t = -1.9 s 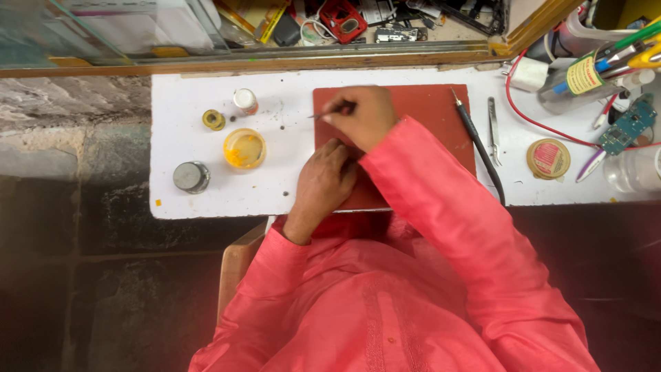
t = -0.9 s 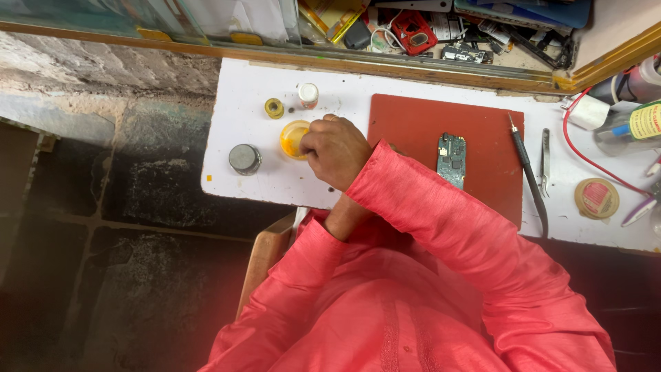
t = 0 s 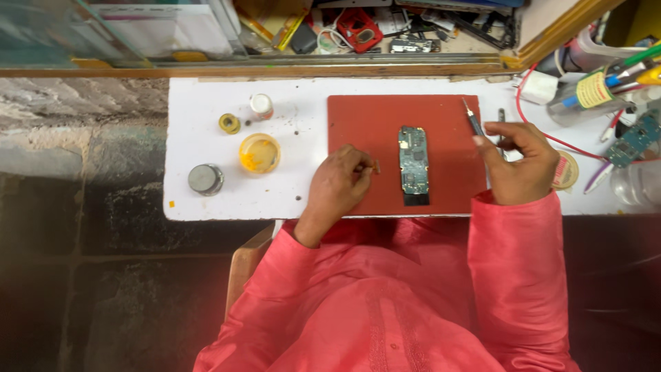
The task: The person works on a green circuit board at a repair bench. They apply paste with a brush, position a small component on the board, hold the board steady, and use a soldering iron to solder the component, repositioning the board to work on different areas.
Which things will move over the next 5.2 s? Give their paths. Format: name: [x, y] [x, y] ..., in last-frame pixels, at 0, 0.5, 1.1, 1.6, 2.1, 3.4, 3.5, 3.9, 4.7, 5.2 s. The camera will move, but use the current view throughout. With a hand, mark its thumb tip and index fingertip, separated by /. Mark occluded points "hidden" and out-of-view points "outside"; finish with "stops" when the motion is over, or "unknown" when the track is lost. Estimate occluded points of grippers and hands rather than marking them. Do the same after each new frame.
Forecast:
soldering iron with dark handle: [477, 128] [479, 134] [467, 168] [456, 154] [460, 172] [306, 168] [339, 166] [485, 163] [502, 181] [491, 176]
small copper-coloured component: [375, 167] [374, 163] [375, 164] [375, 164] [375, 164] [375, 164] [375, 164] [375, 164] [375, 164] [398, 146]
left hand: [370, 167]/[368, 167] [369, 168]/[368, 162] [471, 189]/[465, 183] [454, 166]/[453, 167] [455, 181]/[464, 190] [273, 187]/[247, 174] [273, 186]/[245, 175] [337, 193]/[330, 181] [365, 168]/[362, 165] [389, 147]/[386, 147]
right hand: [475, 138]/[487, 124] [478, 151]/[485, 139] [479, 194]/[477, 185] [416, 252]/[411, 244] [464, 224]/[477, 185] [294, 167]/[286, 158] [344, 170]/[338, 161] [486, 160]/[485, 150] [528, 187]/[509, 182] [519, 190]/[502, 172]

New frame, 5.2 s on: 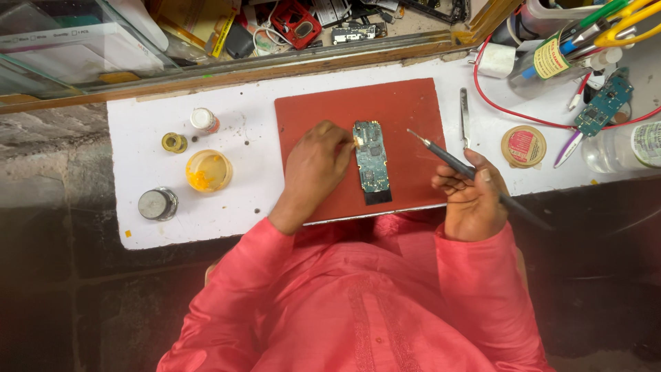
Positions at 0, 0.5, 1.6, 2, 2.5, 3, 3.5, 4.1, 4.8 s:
soldering iron with dark handle: [454, 163] [410, 148] [403, 145] [418, 120] [412, 118] [412, 114] stops
left hand: [349, 144]/[346, 143] [353, 139]/[352, 121] [361, 134]/[358, 108] [363, 139]/[361, 117] [361, 139]/[359, 119] stops
right hand: [487, 173]/[469, 155] [398, 169]/[402, 150] [366, 179]/[391, 157] [368, 148]/[408, 123] [365, 145]/[405, 120] [363, 144]/[406, 116] stops

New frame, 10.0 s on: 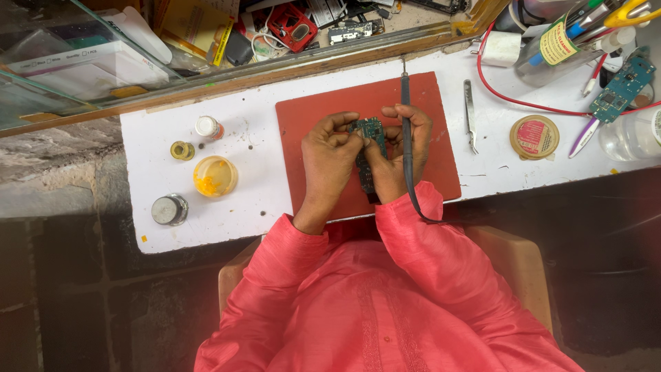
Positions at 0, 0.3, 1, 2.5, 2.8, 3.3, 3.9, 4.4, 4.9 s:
soldering iron with dark handle: [406, 110] [406, 112] [406, 114] [409, 123] [408, 123] [405, 117] [402, 117] [402, 117] [421, 114]
left hand: [359, 134]/[356, 115] [356, 132]/[355, 116] [358, 137]/[356, 120] [353, 140]/[346, 123] [351, 139]/[345, 122] [349, 130]/[344, 114] stops
right hand: [363, 139]/[398, 109] [367, 142]/[400, 109] [362, 144]/[401, 111] [361, 149]/[404, 117] [362, 149]/[403, 116] [359, 139]/[400, 111] [357, 136]/[396, 110] [360, 137]/[395, 112] [385, 145]/[415, 119]

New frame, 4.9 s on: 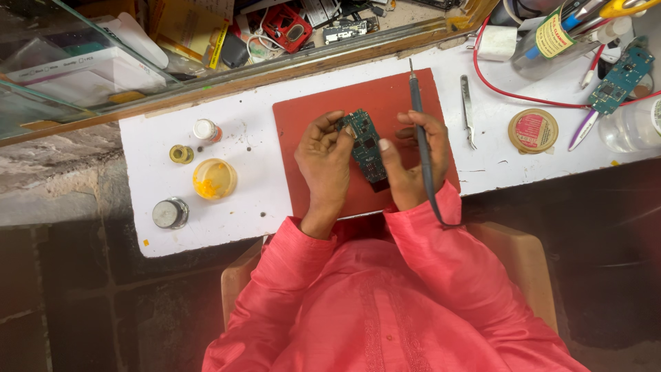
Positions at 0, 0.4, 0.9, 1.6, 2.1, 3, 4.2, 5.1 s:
soldering iron with dark handle: [418, 112] [400, 112] [395, 113] stops
right hand: [383, 143]/[412, 117] [355, 142]/[392, 109] [352, 140]/[387, 109] stops

